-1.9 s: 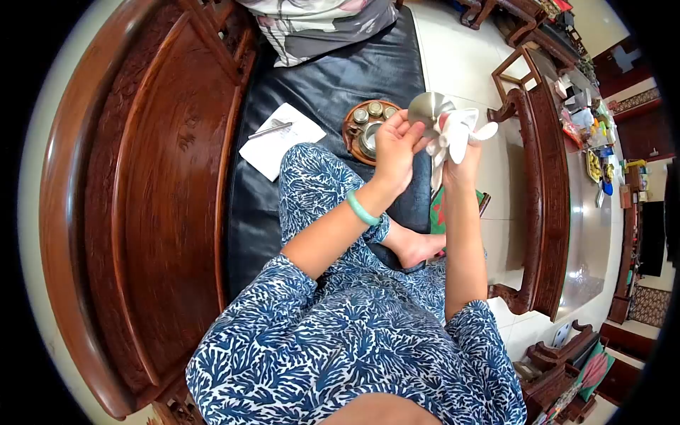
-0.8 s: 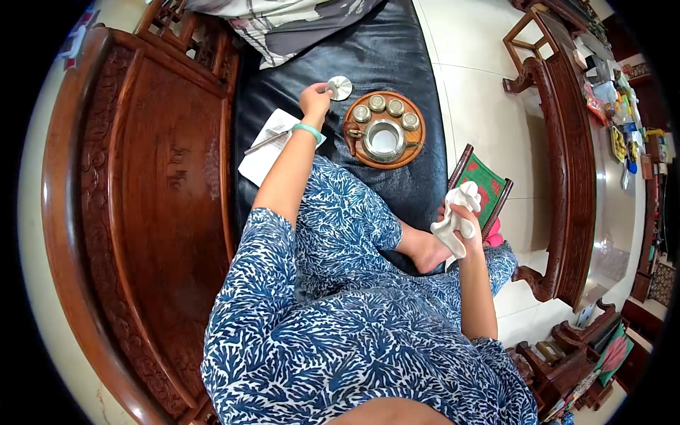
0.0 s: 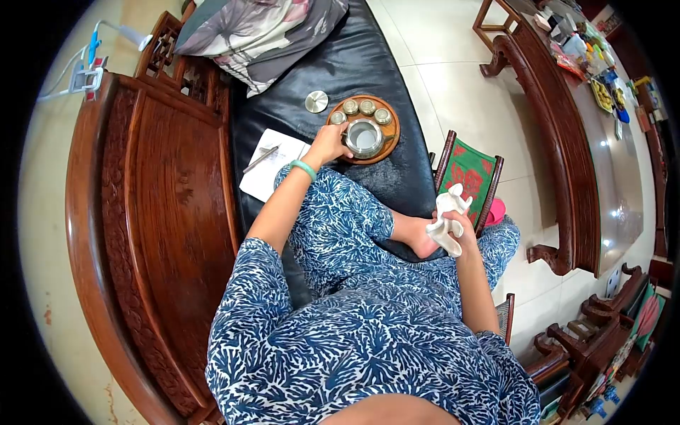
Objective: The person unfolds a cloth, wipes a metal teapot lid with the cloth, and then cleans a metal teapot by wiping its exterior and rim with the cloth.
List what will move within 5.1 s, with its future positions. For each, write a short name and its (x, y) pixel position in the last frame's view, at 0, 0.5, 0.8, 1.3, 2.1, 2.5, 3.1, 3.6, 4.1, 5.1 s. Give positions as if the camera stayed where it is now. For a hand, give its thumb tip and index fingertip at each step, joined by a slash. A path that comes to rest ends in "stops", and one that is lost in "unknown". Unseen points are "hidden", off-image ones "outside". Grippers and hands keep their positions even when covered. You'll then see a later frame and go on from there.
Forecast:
engraved metal teapot: (363, 138) (412, 164) (431, 168) (435, 172) (445, 184) (448, 182) (479, 200) (420, 170) (429, 174) (420, 161)
white cloth: (449, 216) (440, 193) (464, 193) (466, 196) (474, 215) (466, 219) (499, 185) (476, 165) (451, 181) (453, 191)
left hand: (351, 157)/(349, 128) (396, 184)/(388, 160) (406, 184)/(395, 161) (406, 180)/(398, 143) (416, 205)/(381, 143) (421, 200)/(382, 142) (407, 191)/(401, 137) (368, 150)/(395, 137) (374, 156)/(396, 140) (371, 137)/(402, 133)
right hand: (445, 213)/(440, 202) (437, 183)/(435, 172) (449, 180)/(451, 164) (447, 183)/(452, 155) (448, 189)/(458, 156) (451, 188)/(460, 150) (477, 168)/(474, 133) (473, 153)/(471, 140) (456, 169)/(446, 152) (461, 182)/(462, 174)

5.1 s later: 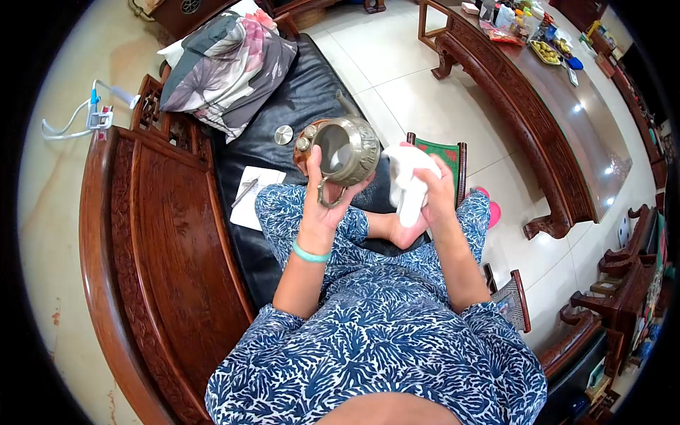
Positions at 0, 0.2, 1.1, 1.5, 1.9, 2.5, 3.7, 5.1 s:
engraved metal teapot: (345, 151) (362, 163) (361, 161) (373, 148) (392, 141) (367, 148) (366, 152) (379, 72)
white cloth: (410, 181) (427, 152) (394, 169) (408, 151) (431, 144) (413, 156) (408, 128) (429, 68)
left hand: (312, 148)/(343, 139) (330, 157)/(362, 144) (327, 150)/(363, 139) (336, 131)/(373, 124) (352, 133)/(391, 119) (339, 143)/(367, 128) (323, 142)/(361, 126) (338, 52)/(380, 44)
right hand: (415, 169)/(414, 162) (424, 154)/(433, 156) (386, 177)/(390, 165) (393, 160)/(399, 145) (423, 156)/(423, 136) (407, 168)/(405, 155) (393, 147)/(394, 127) (415, 79)/(414, 57)

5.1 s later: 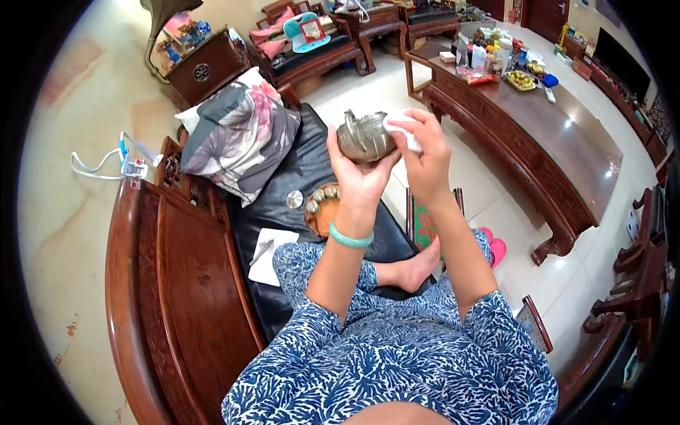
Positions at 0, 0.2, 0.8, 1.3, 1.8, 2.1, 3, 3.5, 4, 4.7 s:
engraved metal teapot: (367, 138) (330, 128) (253, 164) (254, 172) (267, 169) (275, 174) (288, 182) (299, 184) (291, 183) (321, 187)
white cloth: (402, 130) (355, 126) (273, 130) (278, 151) (288, 159) (297, 151) (338, 153) (329, 156) (316, 172) (354, 172)
left hand: (334, 125)/(365, 115) (303, 124)/(334, 111) (218, 168)/(241, 142) (222, 177)/(248, 151) (239, 176)/(268, 150) (239, 179)/(271, 149) (253, 186)/(294, 153) (265, 191)/(297, 166) (261, 195)/(296, 165) (279, 188)/(312, 170)
right hand: (393, 140)/(389, 123) (360, 140)/(350, 122) (272, 150)/(263, 137) (289, 172)/(271, 164) (299, 176)/(284, 164) (305, 179)/(291, 170) (345, 126)/(330, 126) (329, 172)/(320, 156) (323, 188)/(313, 178) (346, 193)/(346, 181)

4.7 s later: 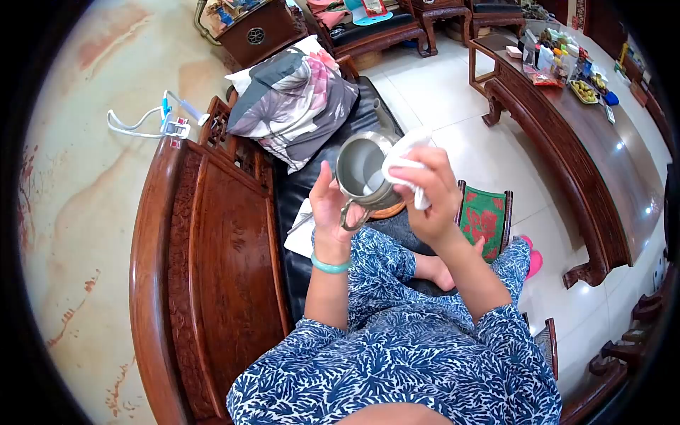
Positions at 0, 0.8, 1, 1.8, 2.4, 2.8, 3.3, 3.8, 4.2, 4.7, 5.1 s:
engraved metal teapot: (370, 170) (380, 186) (371, 172) (398, 168) (487, 146) (590, 259) (564, 353) (579, 321) (599, 278) (606, 262) (609, 245)
white cloth: (407, 163) (409, 145) (384, 205) (432, 153) (518, 125) (612, 290) (580, 364) (597, 325) (605, 303) (627, 270) (633, 247)
left hand: (324, 165)/(362, 150) (354, 190)/(382, 161) (351, 182)/(379, 160) (373, 163)/(408, 149) (463, 135)/(491, 128) (581, 241)/(596, 252) (580, 343)/(586, 327) (569, 342)/(589, 298) (596, 294)/(602, 277) (598, 284)/(619, 251) (600, 264)/(620, 234)
right hand: (395, 183)/(397, 171) (410, 166)/(403, 150) (376, 222)/(372, 207) (428, 172)/(417, 156) (513, 142)/(512, 128) (596, 294)/(606, 290) (580, 370)/(584, 358) (597, 327)/(597, 318) (594, 301)/(603, 298) (618, 268)/(623, 264) (627, 247)/(630, 240)

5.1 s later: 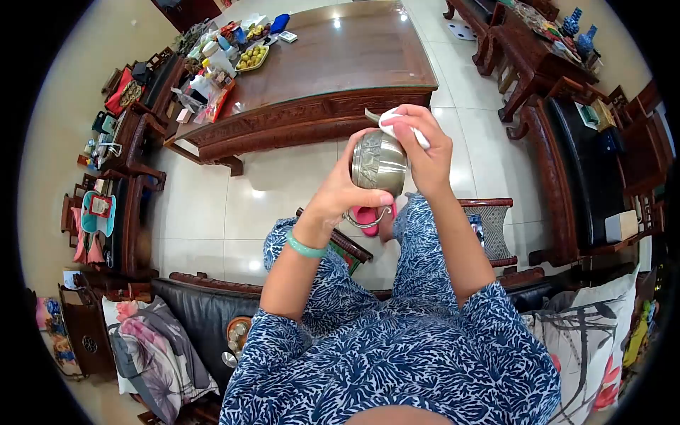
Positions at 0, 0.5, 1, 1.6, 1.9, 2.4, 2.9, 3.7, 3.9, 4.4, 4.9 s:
engraved metal teapot: (378, 164) (354, 148) (357, 150) (363, 153) (374, 173) (384, 174) (373, 161) (371, 169) (377, 166) (385, 153) (381, 150)
white cloth: (399, 124) (373, 117) (386, 144) (392, 140) (406, 136) (418, 137) (411, 138) (406, 149) (413, 147) (425, 134) (418, 134)
smartphone: (476, 228) (476, 228) (476, 228) (476, 228) (476, 228) (476, 228) (476, 228) (476, 228) (475, 236) (508, 302) (503, 312)
left hand: (390, 198)/(377, 131) (373, 178)/(352, 116) (383, 186)/(350, 113) (387, 193)/(352, 116) (379, 214)/(374, 127) (385, 190)/(385, 140) (366, 190)/(369, 149) (363, 194)/(363, 160) (371, 189)/(373, 156) (374, 184)/(383, 138) (370, 171)/(381, 137)
right hand: (393, 137)/(389, 128) (367, 126)/(363, 116) (373, 155)/(372, 143) (379, 161)/(374, 146) (398, 147)/(391, 133) (420, 127)/(406, 125) (464, 240)/(476, 226) (463, 247)/(484, 236) (462, 250)/(477, 248) (488, 319)/(508, 306) (479, 322)/(500, 324)

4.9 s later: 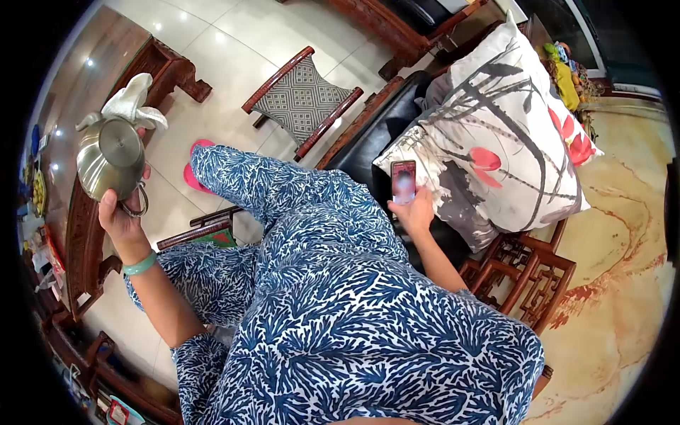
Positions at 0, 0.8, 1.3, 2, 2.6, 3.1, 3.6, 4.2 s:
engraved metal teapot: (110, 157) (111, 163) (112, 165) (168, 170) (93, 201) (77, 212) (93, 204) (111, 202)
white cloth: (132, 103) (133, 107) (134, 109) (190, 127) (93, 198) (78, 224) (71, 167) (95, 196)
smartphone: (404, 183) (395, 196) (394, 194) hidden hidden hidden hidden hidden
left hand: (107, 192)/(111, 141) (107, 199)/(107, 150) (111, 199)/(111, 146) (175, 217)/(156, 151) (104, 221)/(89, 170) (104, 234)/(63, 178) (113, 225)/(80, 178) (129, 226)/(105, 174)
right hand: (393, 205)/(417, 191) (412, 189)/(405, 197) (411, 185)/(403, 196) (188, 146)/(173, 108) (110, 211)/(87, 198) (90, 230)/(74, 233) (80, 177)/(72, 179) (94, 202)/(87, 201)

